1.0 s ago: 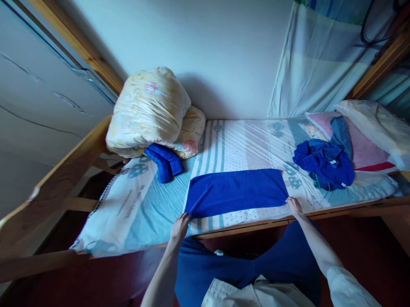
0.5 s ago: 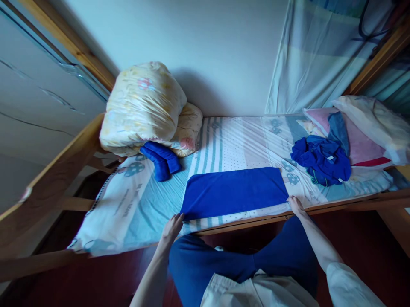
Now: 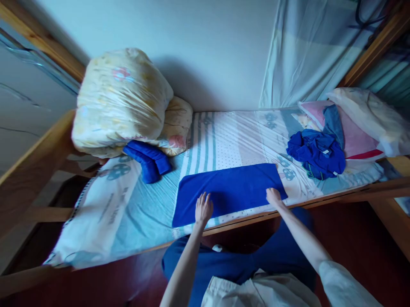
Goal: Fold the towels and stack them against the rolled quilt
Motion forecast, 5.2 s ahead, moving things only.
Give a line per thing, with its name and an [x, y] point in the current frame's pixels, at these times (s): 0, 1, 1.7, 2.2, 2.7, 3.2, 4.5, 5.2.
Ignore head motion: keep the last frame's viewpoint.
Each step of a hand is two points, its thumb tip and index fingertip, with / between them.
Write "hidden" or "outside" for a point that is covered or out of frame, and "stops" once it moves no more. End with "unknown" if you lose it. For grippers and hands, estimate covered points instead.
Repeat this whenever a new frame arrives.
left hand: [208, 202]/[210, 192] [219, 201]/[216, 191] [219, 200]/[216, 191] [218, 200]/[216, 191] [233, 194]/[231, 184] [198, 200]/[201, 191] [202, 182]/[199, 175] [220, 195]/[218, 185]
right hand: [264, 193]/[261, 192] [253, 189]/[249, 180] [265, 182]/[266, 175] [229, 196]/[230, 186] unknown

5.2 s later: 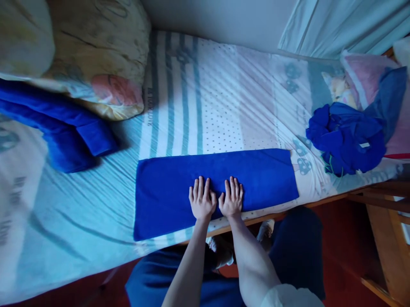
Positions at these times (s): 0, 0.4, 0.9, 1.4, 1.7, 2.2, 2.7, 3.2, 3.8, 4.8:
blue towel: [217, 189] [217, 189] [217, 189] [217, 189] [217, 189] [217, 189] [217, 189] [217, 189] [217, 189] [230, 201]
left hand: [211, 191]/[208, 177] [213, 190]/[208, 176] [212, 190]/[208, 175] [212, 190]/[208, 175] [212, 190]/[208, 175] [212, 190]/[208, 176] [212, 189]/[208, 176] [219, 197]/[215, 182] [246, 230]/[243, 215] [234, 224]/[237, 225]
right hand: [223, 193]/[225, 179] [223, 193]/[223, 179] [254, 166]/[253, 155] [285, 153]/[287, 146] [286, 145]/[288, 143] [285, 145]/[287, 143] [277, 156]/[280, 145] [257, 162]/[251, 150] [224, 166]/[219, 155] [224, 149]/[222, 149]

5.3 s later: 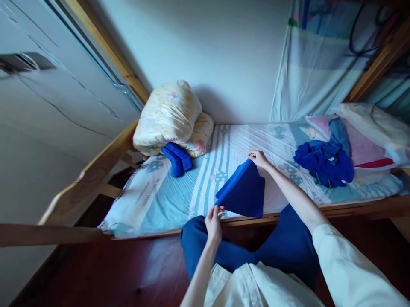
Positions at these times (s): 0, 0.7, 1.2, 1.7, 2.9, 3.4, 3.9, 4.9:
blue towel: [243, 191] [239, 172] [251, 191] [253, 201] [247, 186] [248, 190] stops
left hand: [218, 203]/[219, 207] [192, 151]/[193, 155] [209, 179]/[207, 176] [222, 174]/[217, 176] [228, 207]/[228, 209] [231, 209]/[227, 211] [231, 192]/[227, 197] [229, 171]/[226, 172]
right hand: [247, 156]/[246, 157] [276, 144]/[276, 140] [293, 176]/[292, 170] [285, 177]/[285, 171] [268, 206]/[266, 204] [267, 206]/[267, 205] [266, 194]/[265, 193] [259, 168]/[260, 168]

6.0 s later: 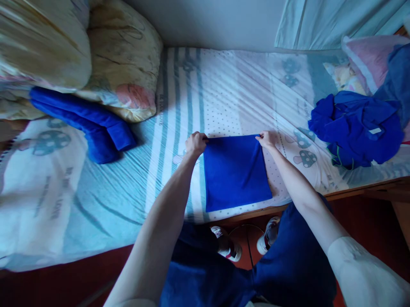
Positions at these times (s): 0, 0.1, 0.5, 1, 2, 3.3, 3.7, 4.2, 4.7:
left hand: [207, 140]/[208, 139] [207, 137]/[208, 134] [221, 166]/[216, 154] [220, 181]/[213, 168] [230, 189]/[223, 175] [216, 206]/[212, 193] [210, 210]/[210, 200] [212, 210]/[215, 200] [209, 216]/[212, 209]
right hand: [256, 137]/[258, 137] [256, 135]/[256, 133] [261, 167]/[259, 161] [270, 192]/[270, 194] [248, 180]/[251, 167] [269, 195]/[266, 183] [272, 199]/[268, 192] [269, 200]/[265, 193] [271, 204]/[269, 202]

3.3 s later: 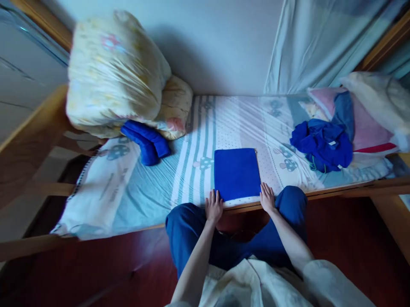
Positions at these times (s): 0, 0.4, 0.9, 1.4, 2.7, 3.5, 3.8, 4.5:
blue towel: [237, 174] [238, 173] [238, 173] [238, 179] stops
left hand: [220, 199]/[218, 190] [216, 202]/[216, 195] [217, 202]/[220, 195] [215, 207]/[217, 202] [216, 196]/[216, 195] [215, 197]/[216, 199] [216, 197]/[216, 199] [214, 197]/[215, 194]
right hand: [261, 191]/[259, 183] [263, 195]/[260, 190] [261, 196]/[258, 190] [263, 200]/[262, 197] [261, 190]/[261, 188] [260, 191]/[265, 197] [261, 191]/[262, 196] [262, 191]/[262, 189]

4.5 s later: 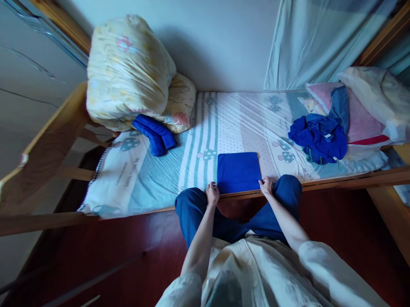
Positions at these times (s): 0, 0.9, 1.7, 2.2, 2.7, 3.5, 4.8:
left hand: [216, 185]/[216, 183] [223, 191]/[226, 183] [220, 194]/[225, 188] [218, 184]/[218, 183] [216, 184]/[216, 185] [217, 183]/[217, 186] [218, 190]/[222, 183]
right hand: [260, 180]/[261, 179] [255, 185]/[252, 180] [259, 188]/[254, 184] [258, 180]/[257, 177] [258, 177]/[258, 181] [257, 177]/[258, 180] [259, 183]/[253, 178]

